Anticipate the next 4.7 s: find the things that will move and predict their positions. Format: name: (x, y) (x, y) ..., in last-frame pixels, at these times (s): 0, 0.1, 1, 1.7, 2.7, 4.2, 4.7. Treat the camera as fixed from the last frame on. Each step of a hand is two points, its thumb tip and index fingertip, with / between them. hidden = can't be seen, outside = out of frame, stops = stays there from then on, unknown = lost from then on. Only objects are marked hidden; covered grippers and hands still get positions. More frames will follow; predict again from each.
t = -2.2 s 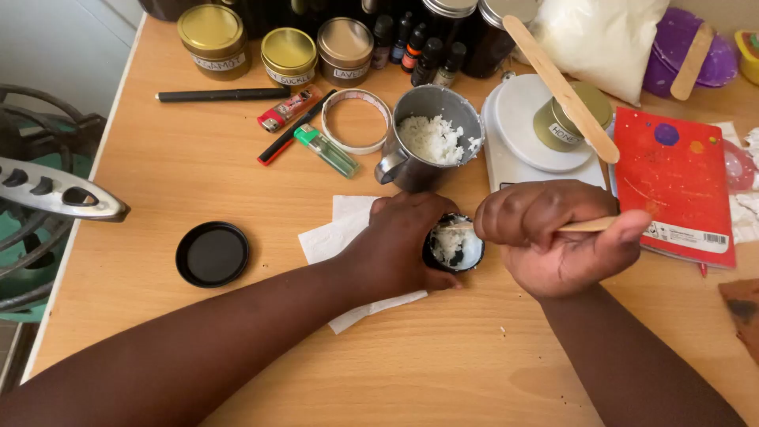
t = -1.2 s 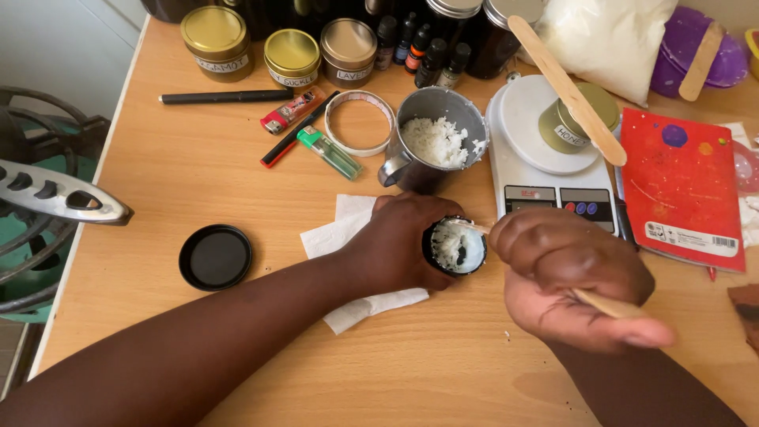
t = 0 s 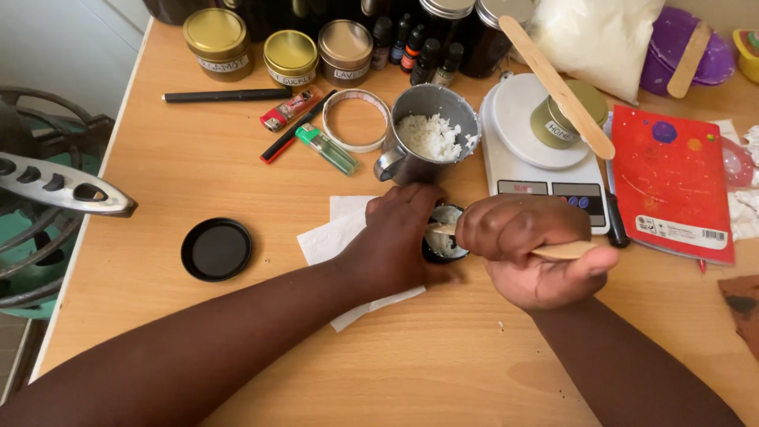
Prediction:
wooden craft stick: (522, 243) (528, 238) (523, 249) (533, 220) (515, 279) (558, 230) (526, 262)
left hand: (456, 284)/(445, 202) (443, 278)/(450, 194) (444, 277)/(447, 239) (453, 289)/(452, 199) (442, 275)/(450, 236) (454, 277)/(467, 207) (450, 273)/(457, 225)
right hand: (611, 259)/(523, 262) (639, 253)/(536, 256) (617, 300)/(527, 261) (625, 214)/(534, 239) (594, 351)/(514, 284) (681, 256)/(557, 246) (612, 316)/(523, 269)

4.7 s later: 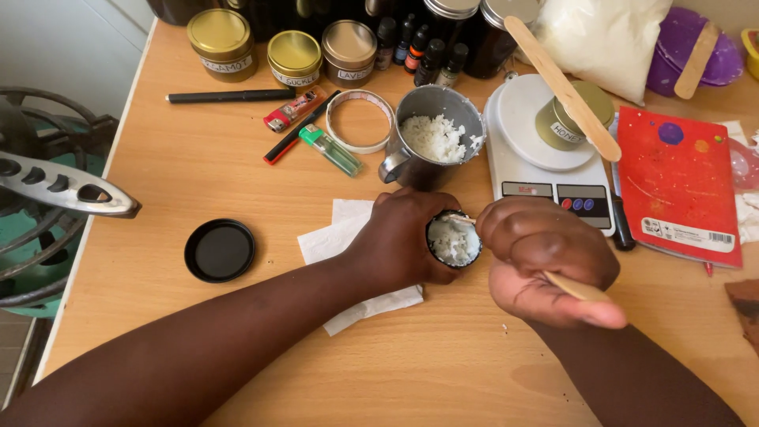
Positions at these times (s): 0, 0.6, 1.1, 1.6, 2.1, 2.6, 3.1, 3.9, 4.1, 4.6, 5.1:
wooden craft stick: (530, 263) (538, 207) (582, 206) (555, 247) (517, 251) (533, 217) (573, 221) (528, 242) (510, 249) (560, 202) (553, 236)
left hand: (453, 273)/(460, 225) (455, 273)/(459, 220) (450, 275)/(462, 204) (453, 274)/(458, 216) (449, 271)/(455, 231) (442, 280)/(458, 202) (452, 273)/(460, 210) (450, 273)/(459, 219) (449, 272)/(458, 211) stops
right hand: (618, 319)/(527, 270) (631, 213)/(538, 219) (707, 215)/(599, 215) (667, 295)/(545, 257) (596, 302)/(514, 259) (632, 217)/(537, 233) (716, 251)/(578, 242) (622, 295)/(524, 253) (583, 297)/(497, 262) (679, 209)/(564, 213) (664, 282)/(550, 253)

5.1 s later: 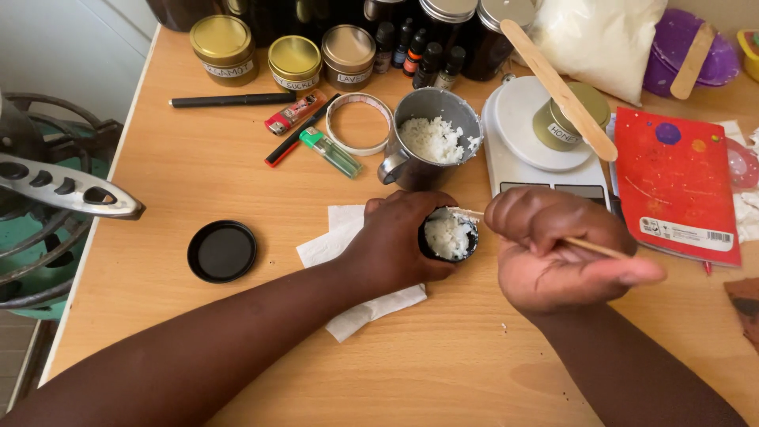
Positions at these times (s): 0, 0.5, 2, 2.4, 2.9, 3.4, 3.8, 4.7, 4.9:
small black tin: (448, 235) (442, 236) (447, 239) (447, 239) (461, 227) (471, 72) (445, 103) (447, 109) (447, 109)
wooden craft stick: (546, 234) (494, 261) (525, 203) (533, 228) (597, 226) (594, 103) (575, 121) (585, 131) (562, 136)
left hand: (449, 271)/(456, 209) (444, 268)/(455, 218) (446, 272)/(460, 220) (447, 271)/(462, 223) (458, 265)/(476, 200) (464, 104)/(493, 33) (413, 93)/(477, 82) (450, 101)/(487, 83) (444, 99)/(485, 82)
right hand: (652, 276)/(544, 250) (551, 328)/(489, 275) (623, 196)/(530, 221) (640, 257)/(542, 244) (718, 322)/(602, 248) (698, 92)/(615, 113) (639, 105)/(584, 121) (620, 106)/(559, 124) (579, 119)/(538, 128)

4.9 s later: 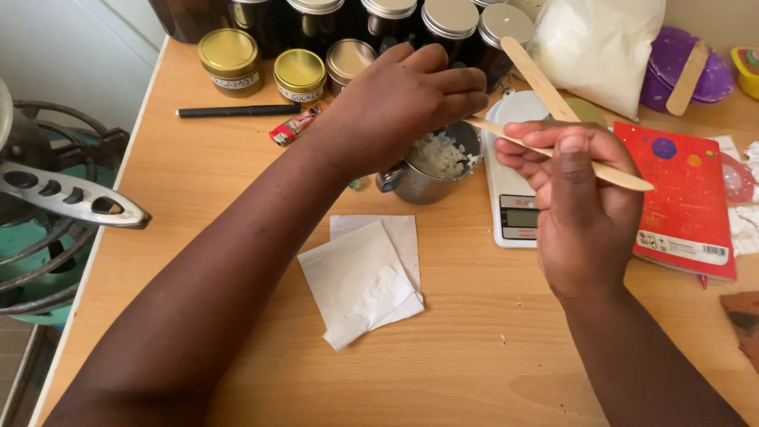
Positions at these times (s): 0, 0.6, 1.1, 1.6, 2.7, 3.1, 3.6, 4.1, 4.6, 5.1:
small black tin: (447, 122) (446, 121) hidden hidden hidden hidden (457, 60) (419, 263) (410, 265) (410, 265)
wooden craft stick: (557, 153) (572, 147) (575, 150) (589, 154) (576, 152) (588, 155) (577, 153) (539, 203) (520, 196) (573, 211)
metal mug of wax flakes: (434, 164) (434, 164) (434, 164) (434, 164) (434, 164) (434, 164) (434, 164) (434, 164) (438, 148) (435, 144)
left hand: (444, 113)/(483, 97) (456, 109)/(489, 97) (463, 115)/(490, 97) (468, 106)/(489, 93) (467, 111)/(488, 98) (456, 104)/(488, 94) (463, 108)/(450, 35) (421, 305)/(415, 214) (435, 182)/(395, 162) (436, 186)/(386, 179)
right hand: (574, 137)/(534, 144) (599, 122)/(556, 142) (605, 123)/(564, 143) (619, 128)/(582, 147) (575, 141)/(557, 144) (578, 132)/(568, 141) (586, 134)/(576, 143) (560, 218)/(550, 221) (547, 210)/(543, 226) (599, 218)/(586, 234)

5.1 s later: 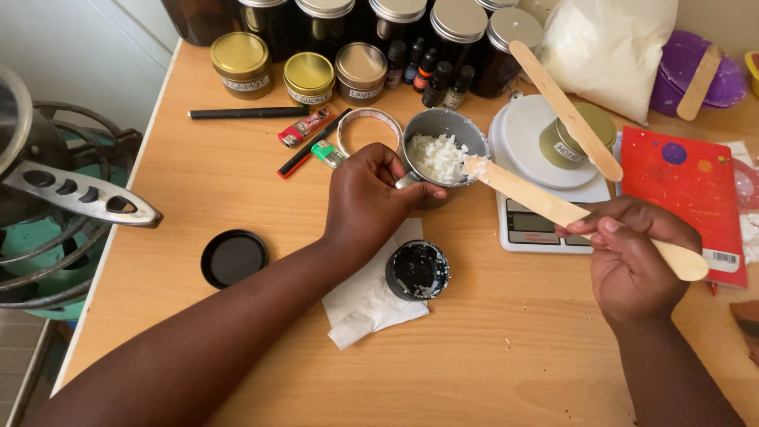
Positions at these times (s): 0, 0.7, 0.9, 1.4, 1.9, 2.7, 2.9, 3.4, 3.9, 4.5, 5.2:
wooden craft stick: (581, 219) (635, 200) (622, 154) (545, 167) (604, 170) (610, 124) (600, 132) (537, 126) (581, 206) (594, 148) (559, 100)
wooden craft stick: (566, 111) (566, 111) (566, 111) (566, 111) (565, 119) (469, 115) stops
left hand: (443, 192)/(393, 185) (444, 194)/(396, 187) (444, 195)/(398, 187) (445, 193)/(389, 197) (446, 192)/(387, 196) (443, 195)/(384, 193) (446, 195)/(386, 195) (445, 196)/(402, 201) (445, 195)/(412, 200) (443, 194)/(392, 198) (443, 196)/(390, 199)
right hand: (607, 227)/(594, 242) (699, 203)/(681, 220) (708, 159)/(661, 154) (602, 150)/(567, 159) (652, 143)/(620, 161) (638, 107)/(583, 114) (615, 96)/(567, 120) (559, 81)/(520, 116) (620, 212)/(562, 217) (725, 77)/(627, 138) (587, 48)/(559, 78)

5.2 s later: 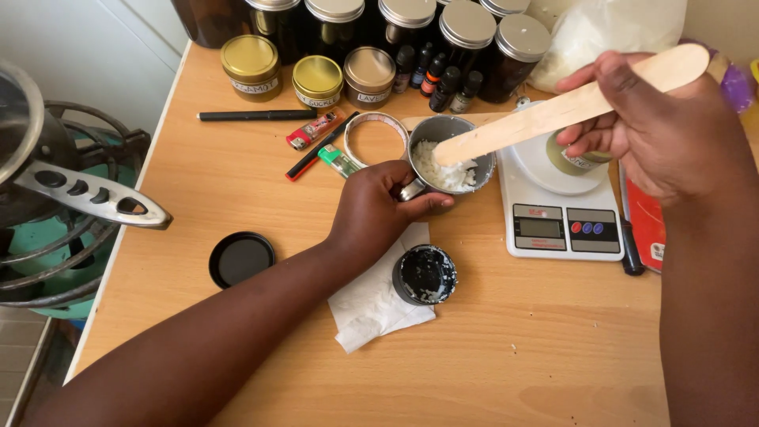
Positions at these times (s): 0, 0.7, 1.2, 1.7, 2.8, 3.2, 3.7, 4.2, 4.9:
wooden craft stick: (572, 107) (624, 113) (564, 168) (628, 147) (536, 184) (565, 167) (550, 156) (560, 180) (633, 144)
left hand: (453, 201)/(399, 203) (449, 199)/(395, 199) (451, 200)/(399, 201) (450, 198)/(398, 200) (452, 199)/(426, 200) (453, 200)/(414, 201) (455, 208)/(412, 173) (452, 198)/(405, 191) (448, 199)/(405, 191)
right hand: (602, 56)/(571, 85) (649, 93)/(629, 96) (579, 193)/(575, 187) (713, 150)/(651, 141) (553, 205)/(533, 199) (633, 171)/(580, 168) (606, 157)/(561, 155) (592, 205)/(581, 186) (708, 176)/(657, 149)

